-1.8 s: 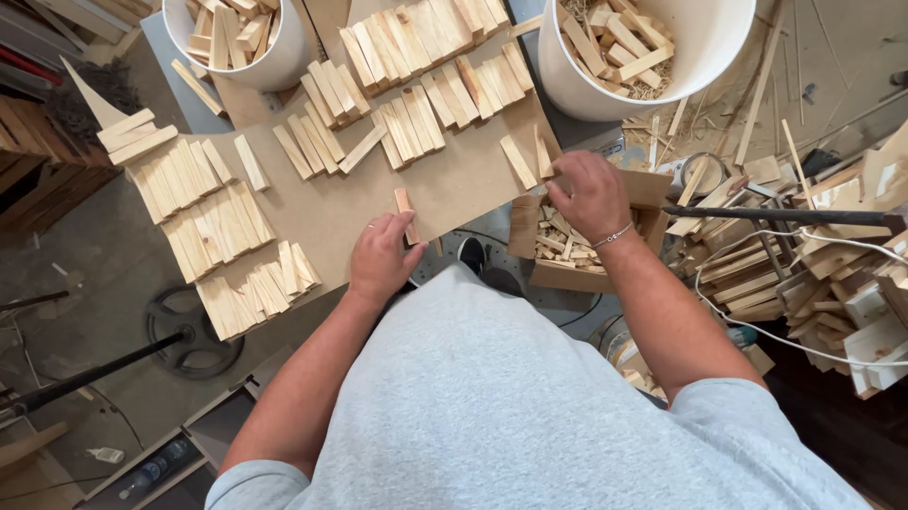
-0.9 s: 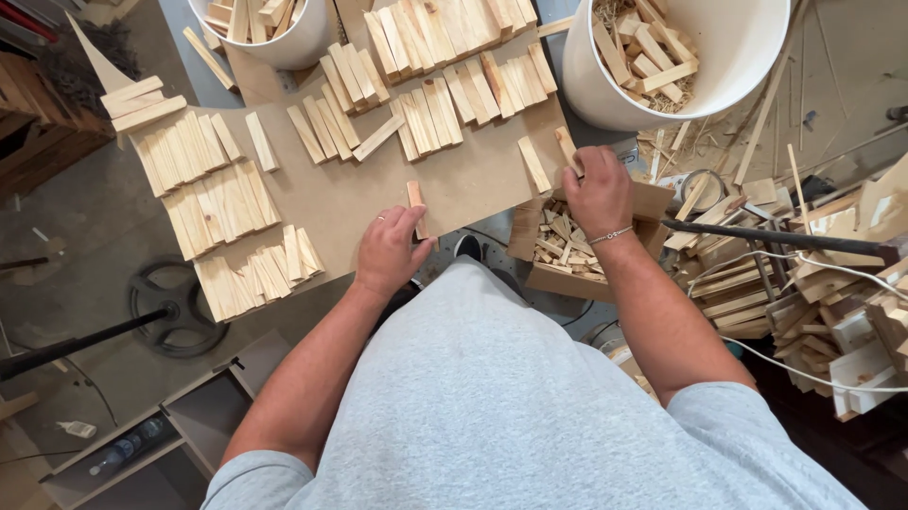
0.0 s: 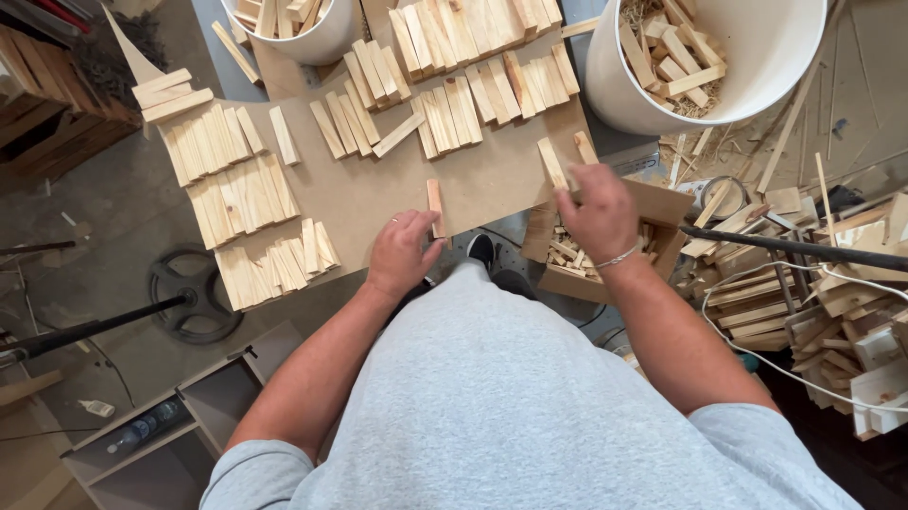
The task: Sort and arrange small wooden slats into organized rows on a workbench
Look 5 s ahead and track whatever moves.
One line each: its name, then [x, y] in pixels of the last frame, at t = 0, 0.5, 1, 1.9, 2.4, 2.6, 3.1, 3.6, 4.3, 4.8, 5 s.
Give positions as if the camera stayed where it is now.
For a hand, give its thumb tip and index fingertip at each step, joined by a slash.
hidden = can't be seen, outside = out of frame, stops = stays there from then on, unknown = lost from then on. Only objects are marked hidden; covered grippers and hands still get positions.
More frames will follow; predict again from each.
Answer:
reddish wooden slat: [437, 208] [444, 201] [427, 195] [439, 206] [437, 206] [439, 206] [434, 207] [427, 208] [429, 205] [457, 194] [462, 189]
pale wooden slat: [553, 166] [490, 191] [410, 217] [428, 213] [429, 209] [431, 208] [403, 193] [697, 83] hidden hidden hidden
pair of pale wooden slats: [487, 92] [487, 92] [487, 92] [487, 92] [487, 92] [487, 92] [487, 92] [487, 92] [479, 90] [495, 184] [489, 199]
left hand: [441, 247]/[437, 219] [457, 229]/[442, 208] [397, 213]/[403, 204] [420, 242]/[420, 212] [433, 240]/[418, 222] [434, 236]/[420, 228] [383, 219]/[382, 204] [396, 225]/[399, 215] [433, 197]/[429, 179] [460, 231]/[458, 208] [472, 226]/[465, 205]
right hand: [553, 186]/[562, 171] [496, 215]/[503, 204] [421, 227]/[413, 222] [442, 222]/[448, 215] [440, 225]/[445, 222] [442, 225]/[448, 221] [403, 218]/[404, 192] [698, 93]/[706, 80] [475, 124]/[471, 95] [491, 208]/[490, 201] [490, 211]/[491, 204]

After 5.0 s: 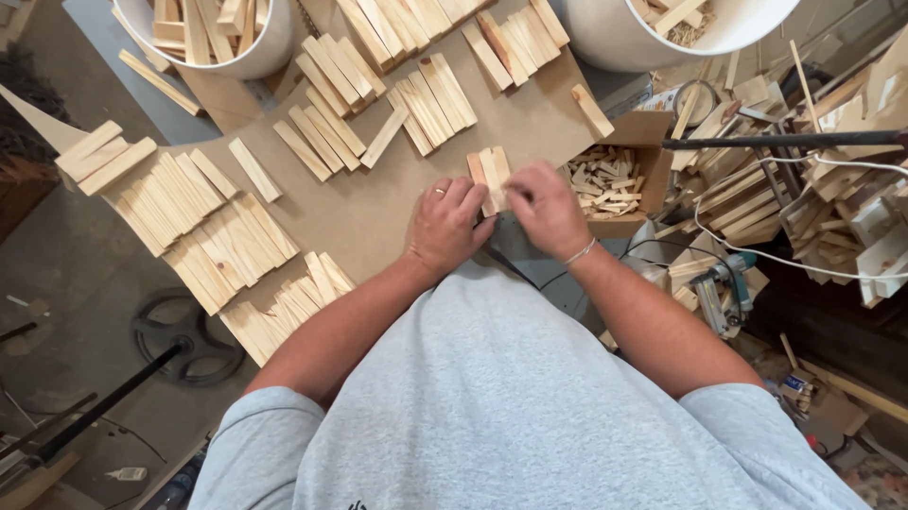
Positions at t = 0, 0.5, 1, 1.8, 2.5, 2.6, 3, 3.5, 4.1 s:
reddish wooden slat: [480, 181] [481, 179] [481, 179] [447, 204] [443, 211] [442, 212] [442, 212] [439, 207] [446, 200]
pair of pale wooden slats: [497, 177] [498, 177] [498, 175] [641, 72] hidden hidden hidden hidden hidden
pale wooden slat: [487, 57] [487, 57] [487, 57] [487, 57] [468, 57] [471, 58] [470, 69] [493, 109] [465, 193]
left hand: [495, 216]/[484, 196] [498, 215]/[491, 187] [497, 214]/[491, 184] [466, 232]/[450, 200] [452, 214]/[442, 180] [433, 173]/[438, 150] [427, 138]/[426, 126] [449, 226]/[443, 207] [469, 227]/[452, 215]
right hand: [508, 194]/[507, 186] [511, 210]/[504, 176] [508, 218]/[503, 178] [649, 62]/[646, 80] [459, 107]/[463, 88] [467, 108]/[466, 92] [482, 86]/[476, 73] [491, 141]/[494, 116] [479, 202]/[478, 186]

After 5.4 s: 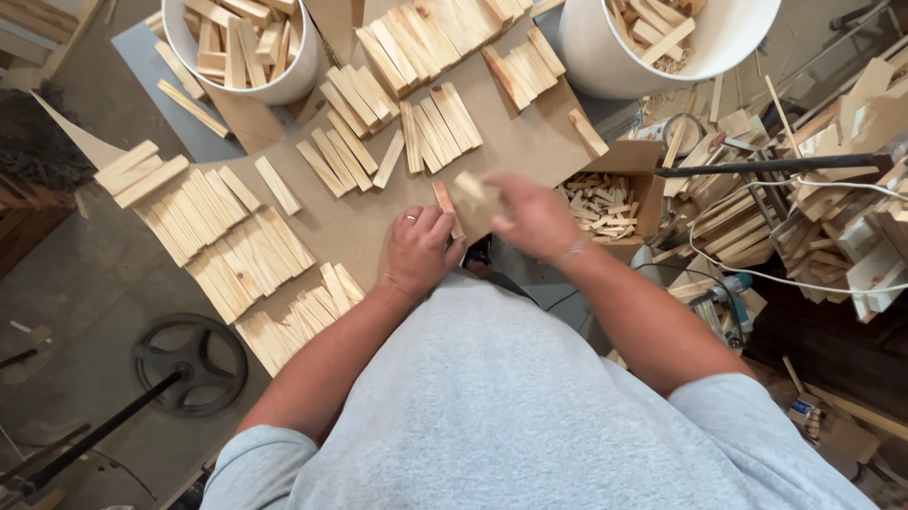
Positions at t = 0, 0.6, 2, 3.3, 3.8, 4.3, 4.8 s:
reddish wooden slat: [447, 207] [461, 203] [467, 199] [464, 204] [462, 204] [450, 198] [454, 198]
pale wooden slat: hidden [456, 112] [479, 198] [472, 128] [456, 106] stops
pale wooden slat: hidden [439, 132] [439, 132] [439, 132] [439, 132] [456, 164] [466, 198]
left hand: [464, 233]/[449, 229] [474, 232]/[461, 222] [480, 230]/[470, 221] [466, 237]/[460, 229] [466, 235]/[460, 229] [462, 227]/[453, 223] [468, 230]/[456, 219]
right hand: [495, 219]/[485, 177] [468, 155]/[453, 137] [487, 217]/[488, 211] [466, 165]/[475, 137] [470, 138]/[463, 113] [466, 189]/[481, 187] [482, 211]/[477, 208]

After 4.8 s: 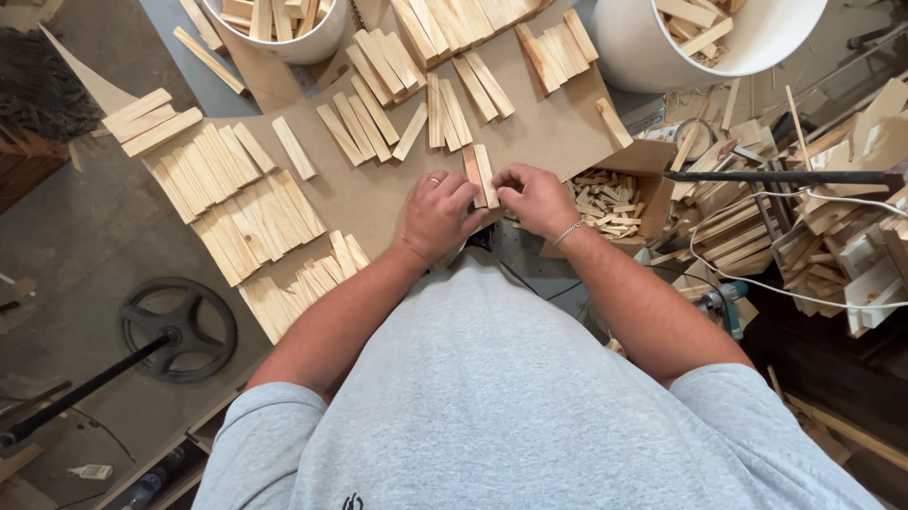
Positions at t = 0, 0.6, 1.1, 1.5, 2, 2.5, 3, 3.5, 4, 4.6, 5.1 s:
reddish wooden slat: [474, 174] [473, 170] [463, 192] [447, 195] [424, 203] [425, 205] [434, 199] [434, 202] [434, 202] [441, 198] [446, 202]
pale wooden slat: [487, 176] [486, 171] [482, 147] [464, 93] stops
tan wooden slat: hidden hidden hidden hidden hidden hidden hidden [530, 56] [522, 54] [474, 203] [457, 203]
left hand: [485, 209]/[474, 196] [487, 209]/[481, 186] [473, 224]/[468, 215] [462, 230]/[457, 212] [445, 236]/[434, 217] [390, 238]/[377, 218] [375, 261]/[363, 246] [416, 261]/[411, 232] [445, 246]/[429, 208] [458, 241]/[449, 207] [458, 245]/[448, 215]
right hand: [500, 191]/[495, 187] [498, 190]/[493, 181] [491, 175]/[491, 167] [465, 145]/[480, 151] [456, 155]/[463, 147] [451, 202]/[457, 184] [427, 228]/[435, 202] [520, 10]/outside [544, 75]/[545, 74] [485, 225]/[493, 217] [477, 216]/[470, 207]

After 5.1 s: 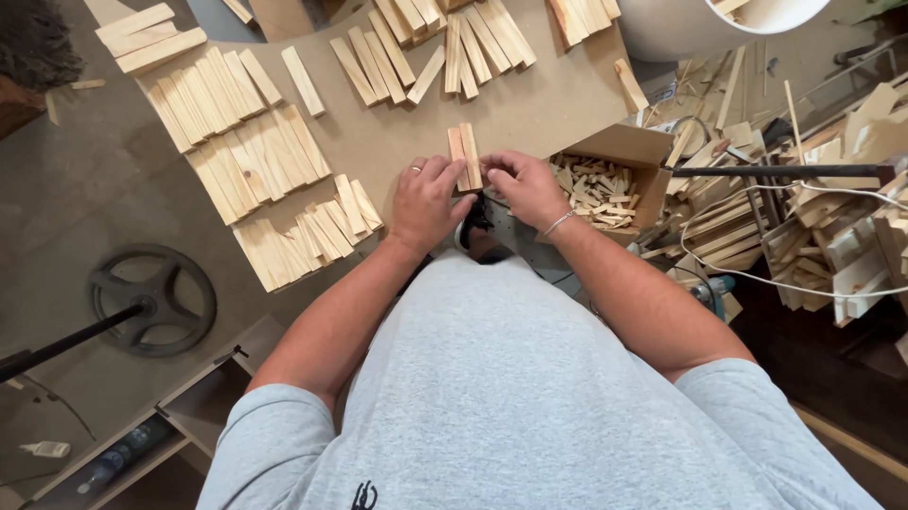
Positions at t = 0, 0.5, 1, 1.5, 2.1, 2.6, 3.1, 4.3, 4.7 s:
tan wooden slat: [471, 156] [470, 153] [478, 153] [514, 108] hidden hidden hidden hidden hidden
pair of pale wooden slats: outside outside outside outside outside outside [478, 142] [465, 141] [471, 137]
left hand: [470, 199]/[464, 164] [470, 194]/[468, 166] [463, 190]/[459, 161] [468, 187]/[461, 158] [467, 183]/[458, 157] [465, 181]/[455, 158] [473, 185]/[458, 160] [468, 179]/[461, 162] [468, 177]/[460, 159]
right hand: [491, 170]/[483, 162] [480, 174]/[476, 157] [470, 183]/[480, 165] [538, 134]/[533, 122] outside outside [486, 173]/[504, 156] [479, 178]/[472, 143] [485, 157]/[492, 140]

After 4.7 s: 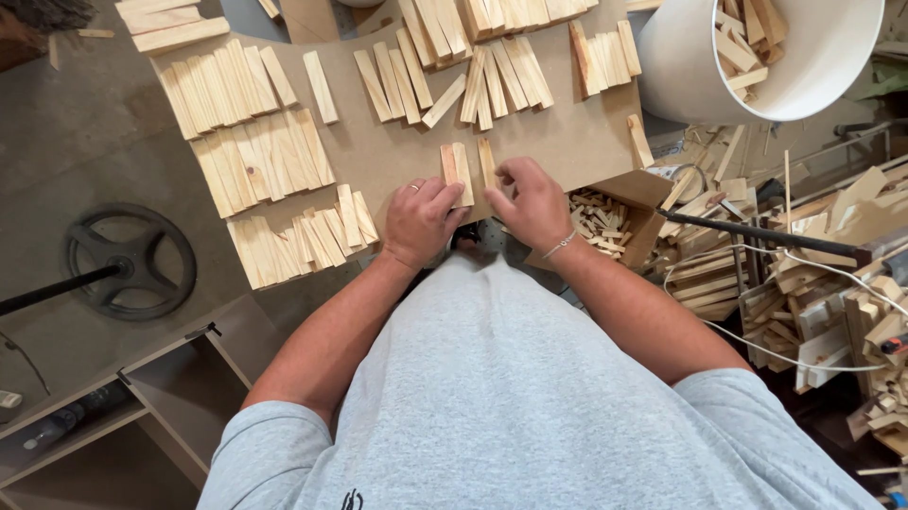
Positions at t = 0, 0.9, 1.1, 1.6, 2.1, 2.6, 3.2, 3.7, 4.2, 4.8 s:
pair of pale wooden slats: [475, 169] [467, 171] [470, 168] [673, 103] hidden hidden hidden hidden hidden hidden
bunch of pale wooden slats: outside outside outside outside outside outside outside [479, 177] stops
left hand: [466, 208]/[461, 189] [465, 207]/[458, 189] [451, 210]/[450, 200] [460, 213]/[447, 204] [459, 207]/[445, 200] [456, 208]/[443, 202] [456, 209]/[444, 203] [469, 229]/[447, 217] [465, 223]/[461, 199] [467, 222]/[462, 200]
right hand: [486, 189]/[495, 173] [478, 189]/[479, 167] [459, 196]/[471, 156] [643, 101]/[671, 75] [572, 14]/outside [567, 4]/outside outside [476, 207]/[494, 175] [490, 221]/[490, 180] [490, 215]/[491, 178]

